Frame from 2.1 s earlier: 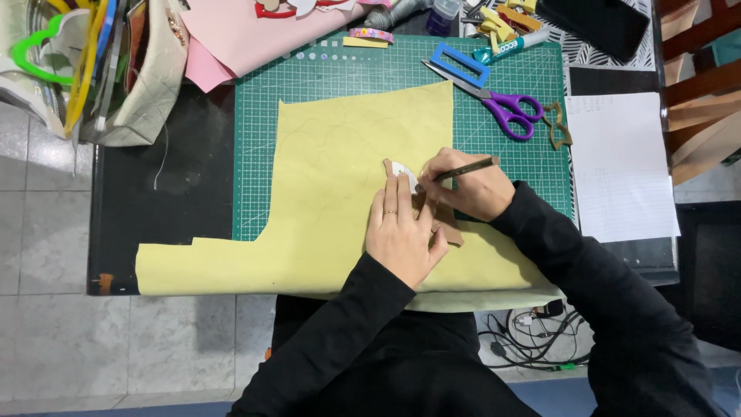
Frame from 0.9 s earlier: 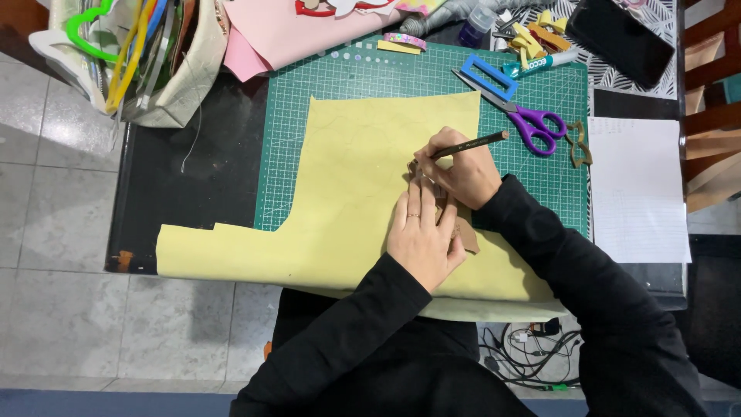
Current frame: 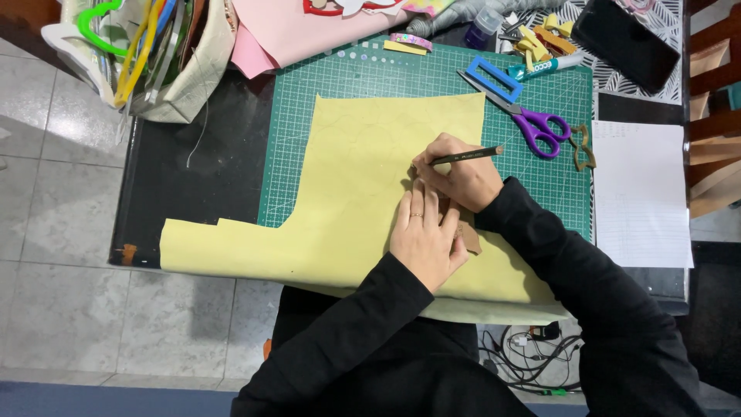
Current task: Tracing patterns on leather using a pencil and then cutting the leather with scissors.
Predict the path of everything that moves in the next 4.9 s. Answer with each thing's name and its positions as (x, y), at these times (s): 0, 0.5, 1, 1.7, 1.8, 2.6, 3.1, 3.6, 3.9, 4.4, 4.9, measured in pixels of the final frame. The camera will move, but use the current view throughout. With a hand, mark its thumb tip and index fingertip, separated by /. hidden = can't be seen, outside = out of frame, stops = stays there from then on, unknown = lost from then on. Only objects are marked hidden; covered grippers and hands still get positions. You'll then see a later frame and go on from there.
black pencil: (461, 156) (458, 158) (530, 150) (502, 170) (491, 184) (455, 216) (481, 212) (465, 231) (465, 235) (546, 211) (486, 221)
brown cardboard bow template: (463, 229) (462, 232) (446, 205) (445, 203) (445, 203) (441, 194) (443, 202) (441, 200) (442, 195) (450, 203) (445, 200)
left hand: (459, 235)/(455, 196) (462, 237)/(454, 199) (461, 252)/(424, 156) (432, 230)/(421, 141) (430, 229)/(418, 140) (430, 229)/(418, 139) (433, 231)/(427, 143) (433, 232)/(437, 152) (429, 229)/(453, 189) (436, 242)/(442, 210) (432, 238)/(441, 208)
right hand: (420, 164)/(427, 158) (421, 173)/(427, 164) (473, 169)/(482, 158) (457, 179)/(469, 170) (450, 184)/(458, 178) (434, 206)/(436, 202) (452, 219)/(461, 204) (442, 225)/(447, 223) (434, 233)/(444, 228) (491, 208)/(517, 200) (444, 217)/(461, 216)

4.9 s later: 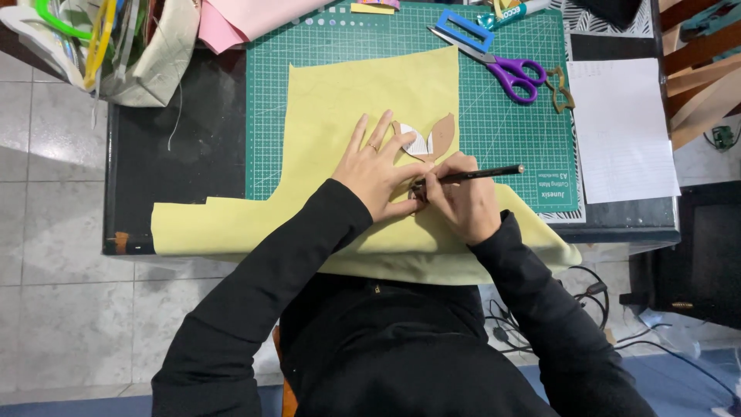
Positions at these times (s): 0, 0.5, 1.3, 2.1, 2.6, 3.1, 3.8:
black pencil: (469, 175) (452, 193) (452, 215) (461, 213) (476, 187) (479, 169) (491, 149)
right hand: (427, 176)/(444, 173) (410, 188)/(421, 188) (419, 198)/(423, 199) (422, 204)/(431, 205) (433, 197)/(448, 192) (437, 188)/(453, 180) (450, 166)/(465, 158)

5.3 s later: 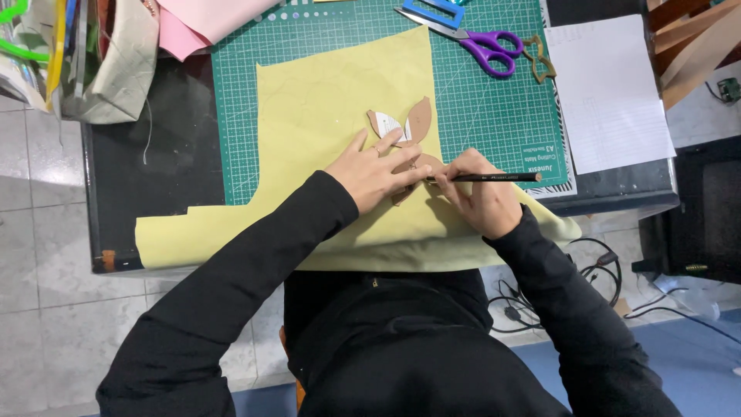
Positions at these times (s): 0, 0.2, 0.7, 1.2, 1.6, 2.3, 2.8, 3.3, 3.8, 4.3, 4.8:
black pencil: (484, 177) (494, 180) (513, 184) (520, 171) (523, 163) (498, 152) (466, 128) (466, 122) (484, 100) (484, 79) (482, 72)
left hand: (405, 186)/(426, 165) (400, 183)/(424, 168) (397, 178)/(428, 165) (405, 179)/(424, 166) (403, 178)/(425, 165) (403, 180)/(427, 166) (409, 183)/(425, 169) (405, 195)/(422, 177) stops
right hand: (438, 176)/(451, 173) (445, 179)/(460, 176) (463, 181)/(480, 179) (469, 175)/(484, 176) (475, 167)/(489, 171) (457, 154)/(471, 155) (430, 137)/(444, 136) (423, 136)/(439, 132) (444, 116)/(459, 114) (445, 95)/(459, 95) (442, 79)/(456, 81)

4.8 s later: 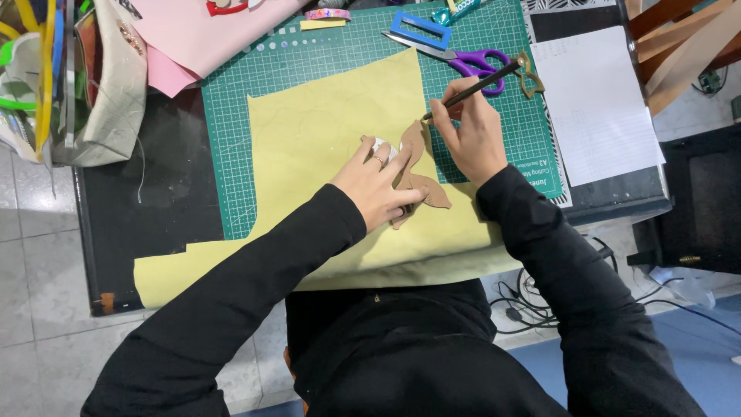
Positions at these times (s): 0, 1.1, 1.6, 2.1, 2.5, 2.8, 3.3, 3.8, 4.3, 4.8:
black pencil: (472, 89) (467, 206) (501, 125) (468, 43) outside (459, 40) (515, 23) (558, 200) (559, 184) (528, 166)
brown cardboard bow template: (409, 171) (405, 177) (417, 110) (331, 5) outside outside hidden hidden hidden hidden
blue rectangular slotted template: (420, 30) (420, 30) (420, 30) (420, 30) (420, 30) (423, 37) (452, 28) (526, 152) (517, 136) (476, 136)
left hand: (401, 211)/(413, 192) (398, 207)/(404, 154) (335, 151)/(334, 136) (322, 146)/(325, 141) (301, 144)/(302, 135) (278, 146)/(277, 131) (276, 165)/(289, 146) (268, 167)/(287, 150) (293, 159)/(307, 150) (328, 157)/(333, 155)
right hand: (433, 97)/(447, 98) (428, 205)/(436, 176) (452, 111)/(463, 74) unknown

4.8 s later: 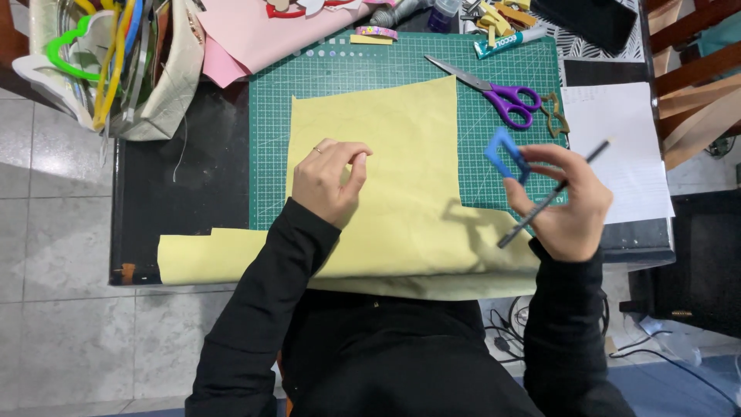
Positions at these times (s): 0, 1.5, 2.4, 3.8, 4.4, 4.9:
black pencil: (553, 193) (439, 180) (427, 150) (431, 146) (430, 145) (462, 114)
blue rectangular slotted template: (507, 158) (391, 175) (388, 161) stops
left hand: (362, 156)/(366, 156) (373, 180)/(369, 136) (400, 197)/(371, 132) (402, 192)/(370, 135) (399, 184)/(371, 135) (395, 185)/(370, 134)
right hand: (504, 182)/(529, 147) (406, 212)/(404, 142) (407, 186)/(387, 111) (409, 185)/(389, 109) (405, 171)/(389, 104) (424, 108)/(425, 98)

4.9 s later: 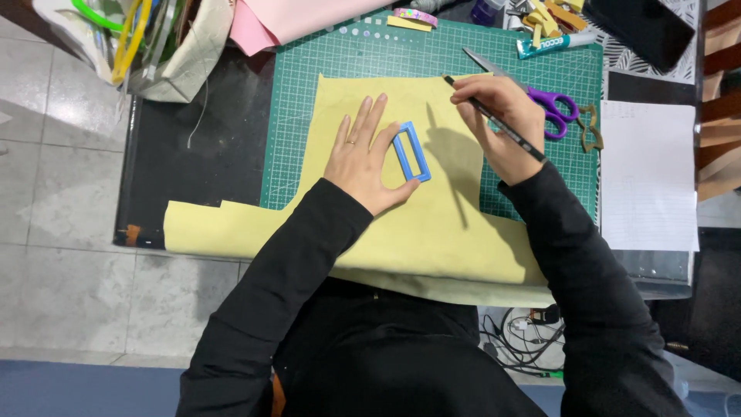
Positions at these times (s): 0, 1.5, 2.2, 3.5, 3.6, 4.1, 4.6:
black pencil: (494, 118) (457, 130) (453, 131) (442, 137) (486, 141) (479, 243) (480, 243)
blue rectangular slotted template: (410, 153) (409, 152) (409, 151) (409, 154) (409, 153) (411, 153) (322, 135)
left hand: (413, 182)/(395, 126) (417, 183)/(395, 128) (413, 181)/(392, 125) (414, 187)/(393, 126) (415, 185)/(393, 126) (414, 183)/(393, 126) (339, 166)/(295, 115)
right hand: (456, 107)/(459, 97) (419, 132)/(433, 128) (432, 155)/(440, 141) (417, 136)/(418, 133) (443, 136)/(443, 132) (465, 216)/(459, 208) (467, 220)/(467, 210)

